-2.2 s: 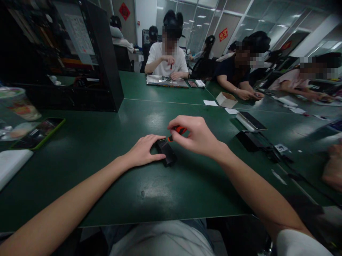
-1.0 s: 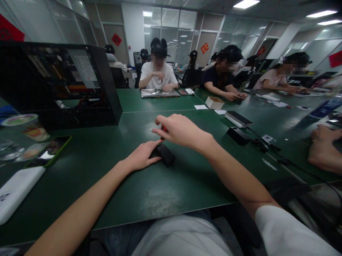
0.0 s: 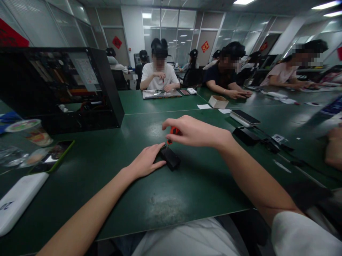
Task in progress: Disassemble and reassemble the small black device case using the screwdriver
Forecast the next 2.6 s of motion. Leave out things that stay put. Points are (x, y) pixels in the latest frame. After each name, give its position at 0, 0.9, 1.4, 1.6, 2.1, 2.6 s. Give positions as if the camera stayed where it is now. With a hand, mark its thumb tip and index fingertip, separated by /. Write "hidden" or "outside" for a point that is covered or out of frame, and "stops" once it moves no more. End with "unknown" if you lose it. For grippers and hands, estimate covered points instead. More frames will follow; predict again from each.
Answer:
orange and black screwdriver: (172, 137) (177, 139) stops
right hand: (167, 138)/(163, 132) (180, 140)/(168, 141) (180, 139)/(171, 141) (184, 141)/(173, 143) (173, 139)/(169, 141) (176, 143)/(172, 143)

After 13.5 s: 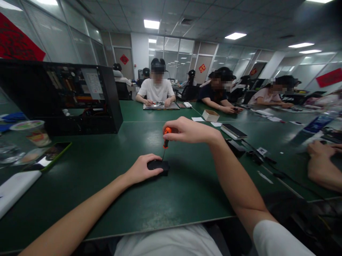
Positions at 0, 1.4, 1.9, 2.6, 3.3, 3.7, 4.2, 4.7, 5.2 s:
orange and black screwdriver: (166, 141) (161, 138) (161, 138) (159, 138) (169, 146) (166, 144) (164, 147) (161, 151) (159, 151)
right hand: (163, 139)/(165, 138) (157, 138)/(160, 138) (155, 137)/(164, 136) (151, 134)/(161, 135) (167, 149)/(168, 147) (167, 148)/(159, 143) (163, 149)/(157, 148) (159, 153)/(154, 153) (159, 153)/(155, 154)

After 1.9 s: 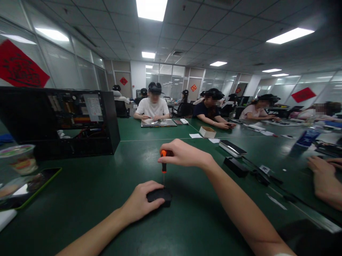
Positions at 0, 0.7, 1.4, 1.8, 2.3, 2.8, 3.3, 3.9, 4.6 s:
orange and black screwdriver: (164, 164) (162, 163) (173, 173) (169, 171) (168, 175) (165, 182) (163, 181) stops
right hand: (157, 162)/(166, 160) (152, 158)/(162, 159) (170, 176)/(171, 173) (170, 174)/(161, 168) (166, 176)/(159, 175) (162, 182)/(156, 182) (162, 182)/(157, 183) (162, 180)/(157, 181) (162, 178)/(159, 181)

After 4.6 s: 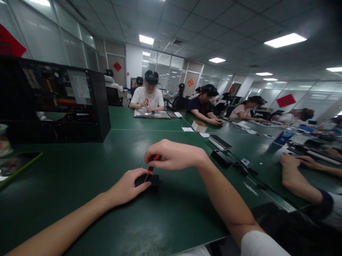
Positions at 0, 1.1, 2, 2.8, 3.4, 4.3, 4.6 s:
orange and black screwdriver: (152, 166) (151, 169) (153, 169) hidden hidden (165, 169) (172, 168)
right hand: (152, 165)/(148, 167) (149, 170)/(146, 172) (148, 173)/(143, 172) (144, 167)/(131, 179) (132, 170)/(129, 172) (165, 173)/(164, 174) (173, 171)/(171, 173)

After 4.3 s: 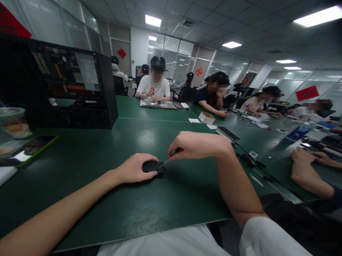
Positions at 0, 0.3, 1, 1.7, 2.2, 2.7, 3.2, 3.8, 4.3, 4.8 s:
orange and black screwdriver: (172, 154) (179, 153) (177, 152) stops
right hand: (172, 157)/(170, 159) (180, 156)/(177, 158) (176, 156)/(173, 157) (176, 160)/(172, 160) stops

